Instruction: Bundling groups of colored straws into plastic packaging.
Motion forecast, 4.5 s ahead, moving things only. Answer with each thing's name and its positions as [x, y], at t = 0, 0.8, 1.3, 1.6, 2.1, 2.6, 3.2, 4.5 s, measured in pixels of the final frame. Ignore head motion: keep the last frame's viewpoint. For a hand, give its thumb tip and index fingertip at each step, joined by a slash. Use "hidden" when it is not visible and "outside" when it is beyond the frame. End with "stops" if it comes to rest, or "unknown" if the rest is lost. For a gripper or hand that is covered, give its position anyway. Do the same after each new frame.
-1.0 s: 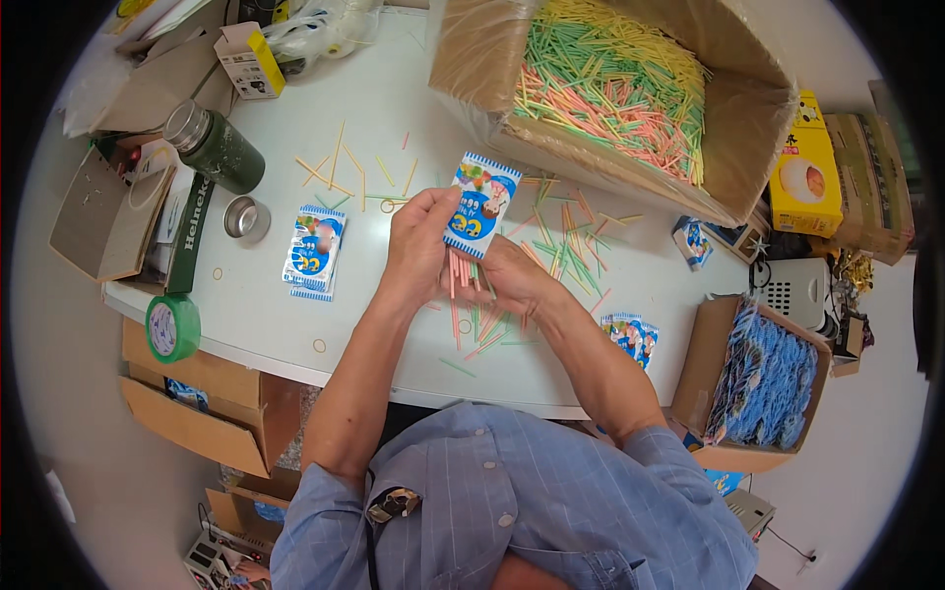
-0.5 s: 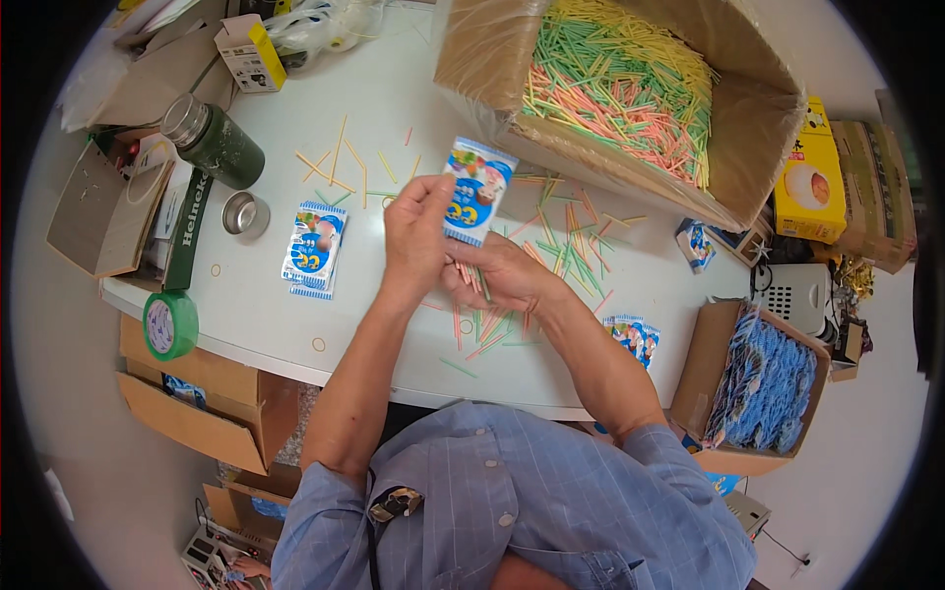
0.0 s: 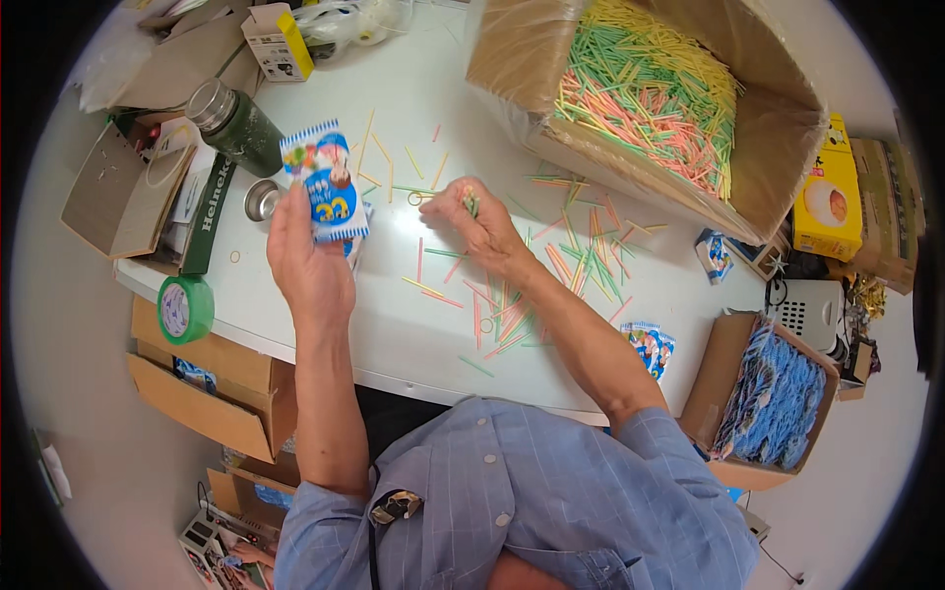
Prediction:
blue and white plastic packet: [325, 181] [399, 250] [461, 304] [464, 300] [459, 312] [503, 322] [647, 361] [641, 354]
bunch of colored straws: [471, 205] [496, 217] [493, 238] [482, 252] hidden hidden hidden hidden
blue and white plastic packet: [354, 243] [354, 243] [354, 243] [354, 243] [354, 243] [354, 243] [343, 238] [302, 218]
left hand: [295, 192]/[316, 177] [390, 246]/[398, 251] [449, 294]/[456, 291] [450, 288]/[456, 280] [453, 285]/[453, 265] [440, 275]/[415, 246] [320, 232]/[309, 241] [275, 243]/[276, 235]
right hand: [449, 202]/[445, 213] [503, 179]/[488, 185] [525, 197]/[494, 198] [505, 215]/[480, 223] [478, 281]/[445, 249] [516, 316]/[518, 287] [654, 351]/[673, 336] [710, 131]/[711, 135]

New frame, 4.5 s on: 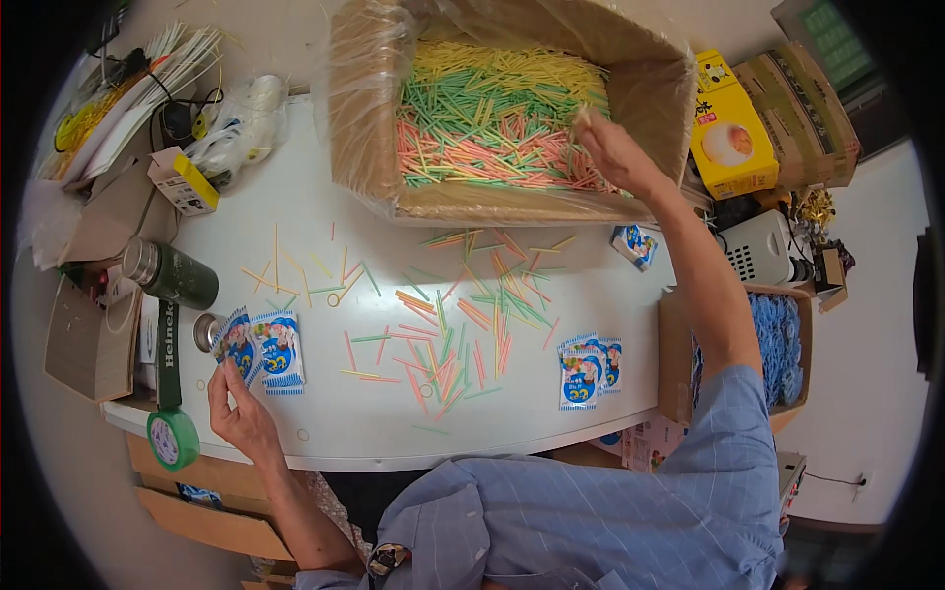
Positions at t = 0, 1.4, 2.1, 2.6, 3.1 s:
blue and white plastic packet: [236, 347] [282, 344] [258, 347] [353, 370] [386, 383]
bunch of colored straws: [582, 124] [405, 325] [427, 307] [418, 297] [399, 317]
left hand: [227, 368]/[227, 360] [270, 342]/[277, 333] [258, 360]/[255, 352] [352, 367]/[362, 366] [381, 378]/[387, 374]
right hand: [578, 131]/[583, 133] [395, 332]/[392, 331] [427, 282]/[413, 296] [422, 273]/[400, 286] [400, 300]/[380, 301]

